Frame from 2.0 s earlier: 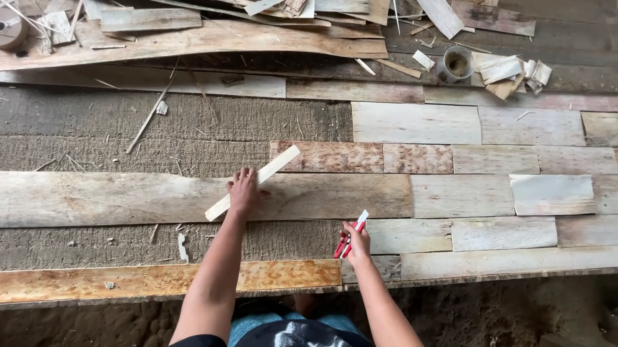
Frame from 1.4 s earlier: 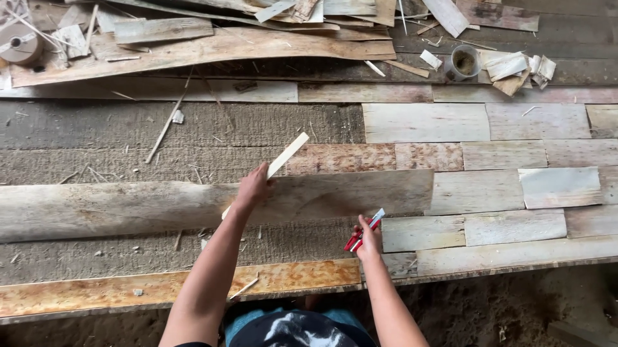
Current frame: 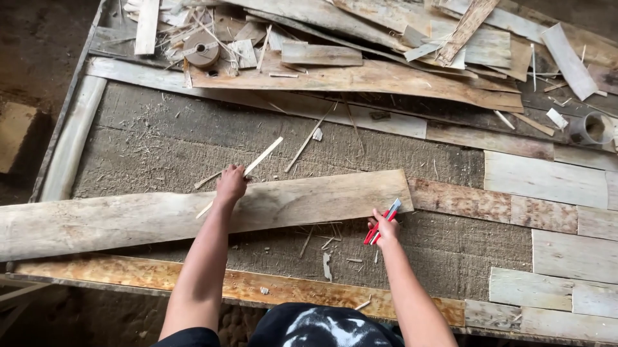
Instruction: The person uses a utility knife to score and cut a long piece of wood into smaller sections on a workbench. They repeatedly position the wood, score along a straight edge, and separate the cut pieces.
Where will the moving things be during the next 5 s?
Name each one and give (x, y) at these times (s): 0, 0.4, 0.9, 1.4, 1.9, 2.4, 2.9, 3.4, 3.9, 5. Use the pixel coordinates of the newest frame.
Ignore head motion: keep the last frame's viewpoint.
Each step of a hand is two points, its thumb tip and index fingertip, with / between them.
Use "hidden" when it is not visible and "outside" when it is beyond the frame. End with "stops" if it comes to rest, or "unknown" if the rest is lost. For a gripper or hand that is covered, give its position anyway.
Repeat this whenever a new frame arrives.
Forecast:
narrow wooden straightedge strip: (239, 178) (269, 190) (277, 200) (274, 197) (290, 199) (289, 199) (287, 203) (286, 204) (288, 202) (291, 204)
red utility knife: (383, 223) (384, 213) (369, 214) (363, 214) (368, 213) (358, 214) (354, 209) (349, 198) (338, 194) (336, 194)
left hand: (248, 180)/(245, 175) (280, 190)/(271, 185) (282, 196)/(274, 193) (277, 191)/(273, 190) (296, 196)/(280, 187) (293, 201)/(283, 189) (294, 201)/(284, 190) (290, 208)/(290, 179) (295, 207)/(290, 178) (296, 208)/(297, 181)
right hand: (374, 209)/(382, 214) (373, 203)/(381, 205) (360, 208)/(362, 207) (353, 208)/(354, 207) (358, 209)/(361, 207) (346, 214)/(351, 211) (343, 208)/(345, 207) (339, 207)/(341, 183) (325, 198)/(329, 181) (319, 200)/(330, 182)

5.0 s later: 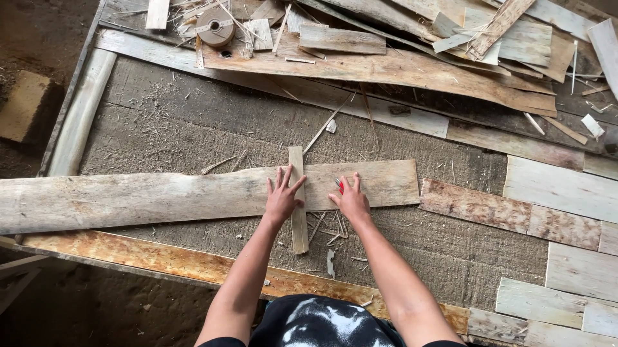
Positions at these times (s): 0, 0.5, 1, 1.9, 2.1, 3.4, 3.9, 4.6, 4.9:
red utility knife: (345, 194) (345, 193) (346, 194) (346, 195) (346, 195) (347, 192) (350, 200) (307, 185) (305, 186)
right hand: (327, 199)/(340, 181) (328, 198)/(340, 180) (329, 200)/(340, 180) (330, 202)/(341, 180) (330, 202)/(341, 180) (338, 208)/(341, 180) (343, 197)/(345, 195) (297, 190)/(304, 188) (295, 189)/(303, 186)

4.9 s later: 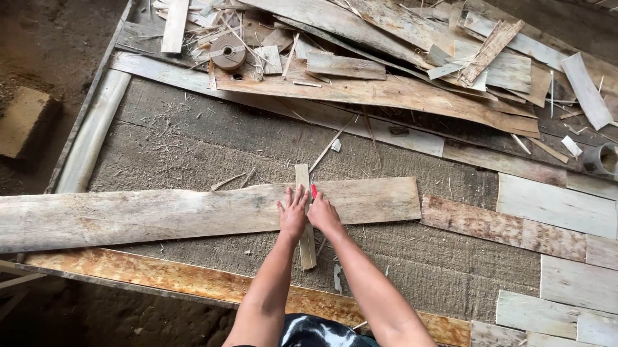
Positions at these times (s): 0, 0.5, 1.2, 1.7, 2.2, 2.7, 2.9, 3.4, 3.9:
red utility knife: (318, 202) (316, 206) (324, 243) (320, 213) (317, 202) (315, 202) (315, 206) (320, 242) (322, 221)
right hand: (308, 206)/(315, 203) (308, 213)/(316, 206) (316, 260)/(326, 244) (314, 221)/(319, 203) (308, 210)/(314, 193) (307, 212)/(313, 194) (308, 218)/(313, 199) (317, 260)/(321, 237) (319, 231)/(322, 211)

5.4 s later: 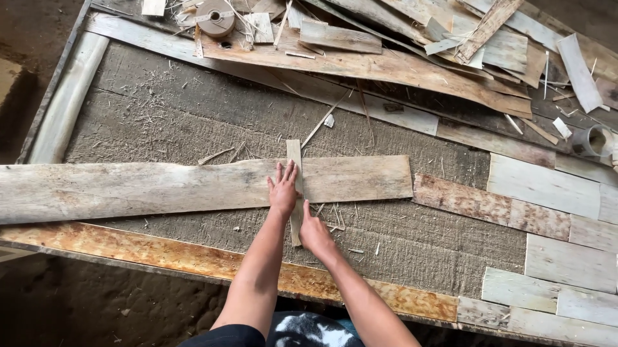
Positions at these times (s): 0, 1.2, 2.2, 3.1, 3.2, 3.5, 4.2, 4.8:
red utility knife: (309, 218) (307, 177) (304, 178) (313, 227) (318, 224) (318, 204) (308, 174) (308, 190)
right hand: (307, 234)/(308, 204) (299, 183)/(302, 165) (297, 185)/(300, 167) (307, 239)/(309, 218) (310, 230)/(314, 215) (312, 210)/(315, 203) (300, 180)/(306, 176) (301, 195)/(307, 188)

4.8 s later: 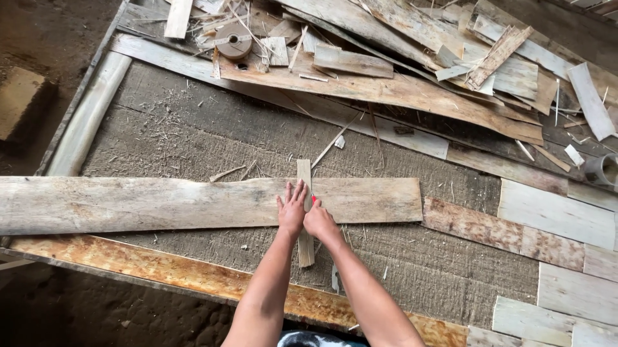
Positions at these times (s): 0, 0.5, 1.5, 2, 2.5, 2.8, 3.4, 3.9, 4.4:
red utility knife: (317, 209) (323, 238) (317, 195) (316, 204) (319, 237) (321, 246) (324, 204) (318, 194) (317, 195)
right hand: (309, 214)/(316, 207) (314, 248)/(323, 238) (311, 195)/(314, 202) (309, 204)/(318, 204) (311, 246)/(322, 240) (311, 252)/(319, 252) (317, 205)/(322, 207) (314, 194)/(317, 198) (313, 197)/(317, 196)

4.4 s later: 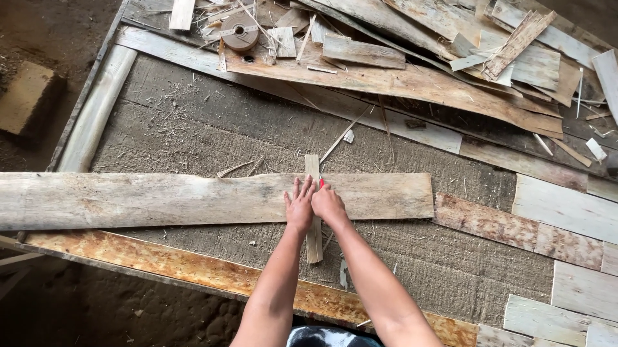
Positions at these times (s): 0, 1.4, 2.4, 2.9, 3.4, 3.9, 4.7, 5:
red utility knife: (324, 192) (332, 209) (325, 190) (324, 194) (327, 230) (334, 234) (325, 190) (327, 204)
right hand: (320, 194)/(324, 193) (323, 214)/(329, 214) (319, 191)/(324, 193) (318, 195)/(325, 196) (324, 238)/(328, 234) (325, 240)/(333, 236) (319, 194)/(324, 193) (320, 209)/(327, 206)

